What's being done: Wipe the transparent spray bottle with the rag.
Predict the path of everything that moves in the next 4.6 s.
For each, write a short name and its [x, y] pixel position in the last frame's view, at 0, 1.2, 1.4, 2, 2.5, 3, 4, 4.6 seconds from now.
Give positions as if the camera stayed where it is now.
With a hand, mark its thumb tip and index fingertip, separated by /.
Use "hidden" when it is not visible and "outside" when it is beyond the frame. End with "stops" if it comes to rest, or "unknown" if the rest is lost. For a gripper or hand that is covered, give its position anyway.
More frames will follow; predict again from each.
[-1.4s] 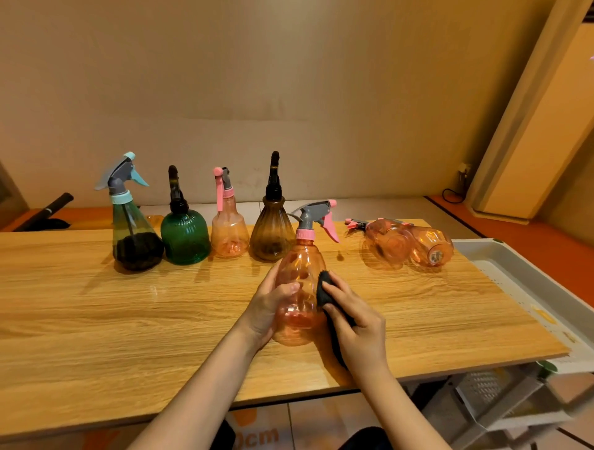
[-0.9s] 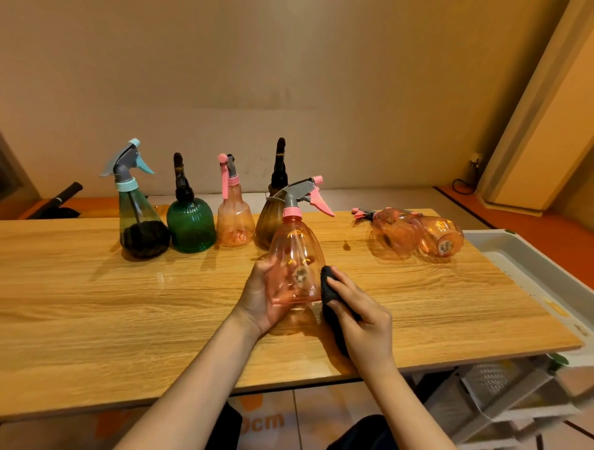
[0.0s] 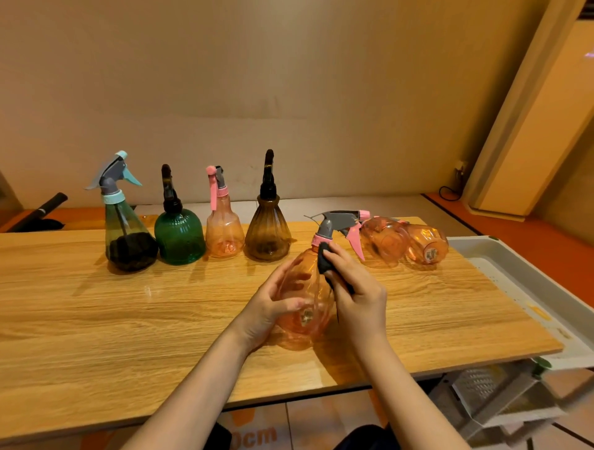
left hand: [308, 303]/[307, 261] [293, 279]/[294, 254] [292, 279]/[288, 252] [299, 288]/[296, 255] [305, 297]/[300, 259] [312, 299]/[294, 255] [294, 272]/[294, 265] [303, 295]/[299, 261]
right hand: [327, 271]/[326, 246] [316, 310]/[313, 284] [314, 311]/[310, 286] [320, 301]/[324, 272] [325, 275]/[327, 246] [321, 287]/[321, 257] [316, 321]/[316, 287] [310, 268]/[306, 240]

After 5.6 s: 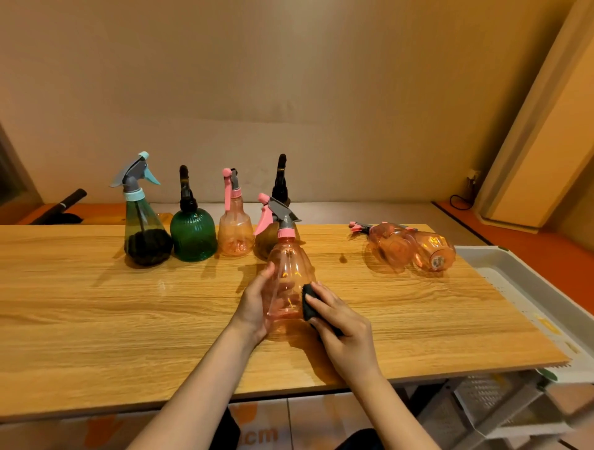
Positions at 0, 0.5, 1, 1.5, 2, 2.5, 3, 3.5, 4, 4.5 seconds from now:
left hand: [276, 265]/[293, 268] [294, 277]/[294, 258] [310, 296]/[310, 265] [295, 281]/[301, 264] [287, 280]/[275, 269] [271, 275]/[248, 308] [282, 278]/[262, 271] [276, 297]/[281, 259] [278, 305]/[279, 276] [273, 307]/[272, 266]
right hand: [311, 315]/[311, 283] [317, 312]/[317, 282] [328, 277]/[327, 250] [320, 316]/[321, 284] [326, 323]/[319, 299] [312, 310]/[315, 281] [299, 326]/[302, 290] [295, 329]/[298, 289] [305, 321]/[305, 290] [312, 302]/[319, 274]

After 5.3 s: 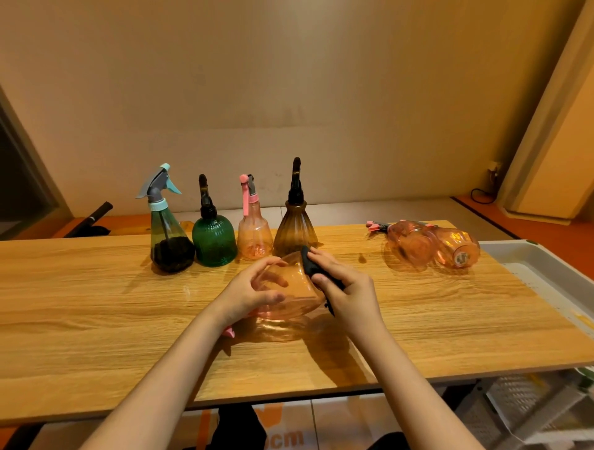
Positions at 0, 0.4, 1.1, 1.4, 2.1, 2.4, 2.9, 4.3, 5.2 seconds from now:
left hand: [287, 296]/[287, 262] [290, 300]/[291, 264] [291, 300]/[289, 264] [295, 304]/[292, 267] [298, 312]/[297, 273] [297, 322]/[305, 274] [298, 305]/[271, 276] [308, 322]/[279, 265] [303, 326]/[283, 267]
right hand: [312, 277]/[310, 248] [320, 275]/[318, 251] [320, 294]/[315, 266] [318, 279]/[315, 252] [332, 306]/[327, 286] [347, 285]/[343, 268] [333, 285]/[328, 270] [300, 265]/[284, 248] [309, 267]/[305, 243]

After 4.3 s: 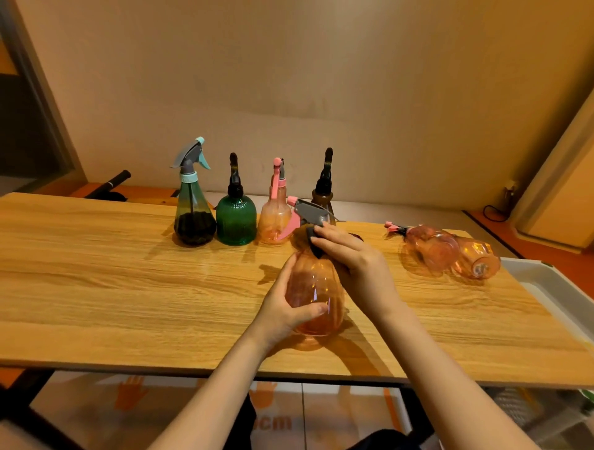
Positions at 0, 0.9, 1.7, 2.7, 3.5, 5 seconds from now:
left hand: [332, 309]/[305, 251] [327, 311]/[310, 253] [324, 310]/[310, 255] [314, 302]/[304, 256] [311, 294]/[305, 256] [318, 298]/[306, 257]
right hand: [328, 253]/[315, 234] [336, 256]/[335, 232] [326, 258]/[331, 234] [328, 253]/[327, 236] [342, 255]/[342, 229] [323, 244]/[302, 225]

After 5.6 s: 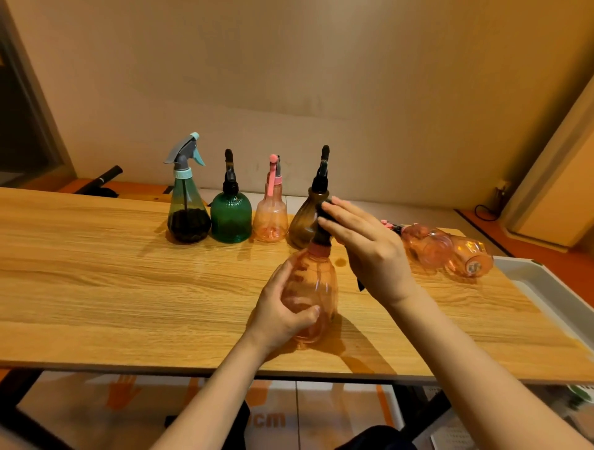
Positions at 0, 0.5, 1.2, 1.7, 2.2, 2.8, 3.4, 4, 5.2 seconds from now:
left hand: [322, 307]/[308, 251] [325, 310]/[309, 252] [314, 303]/[299, 253] [290, 288]/[288, 245] [299, 288]/[293, 240] [303, 276]/[283, 235] [307, 275]/[289, 232] [331, 266]/[292, 229] [383, 279]/[367, 228]
right hand: [343, 225]/[322, 213] [346, 230]/[334, 210] [337, 266]/[326, 240] [340, 250]/[333, 227] [353, 242]/[350, 212] [357, 236]/[358, 208] [353, 237]/[348, 214] [358, 298]/[347, 282] [403, 295]/[399, 274]

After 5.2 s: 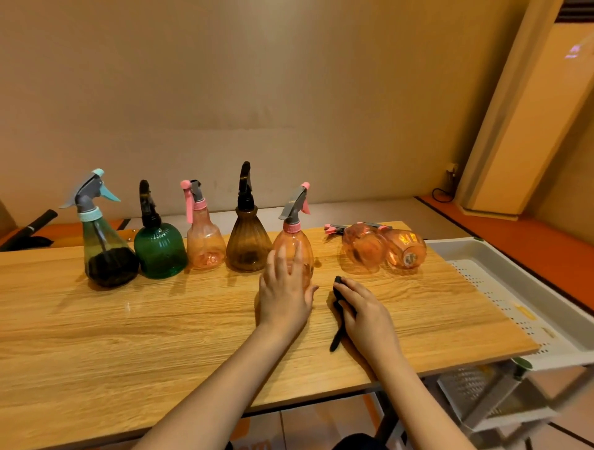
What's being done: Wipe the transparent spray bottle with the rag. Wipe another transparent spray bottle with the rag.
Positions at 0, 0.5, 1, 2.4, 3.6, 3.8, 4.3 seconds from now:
left hand: [320, 288]/[295, 239] [325, 270]/[304, 237] [337, 261]/[320, 226] [364, 285]/[333, 245] [286, 309]/[266, 263] [281, 306]/[262, 264] [285, 316]/[269, 267]
right hand: [339, 301]/[334, 280] [340, 305]/[334, 285] [376, 317]/[369, 286] [409, 288]/[412, 264] [298, 294]/[293, 267] [303, 327]/[294, 299] [300, 277]/[296, 252]

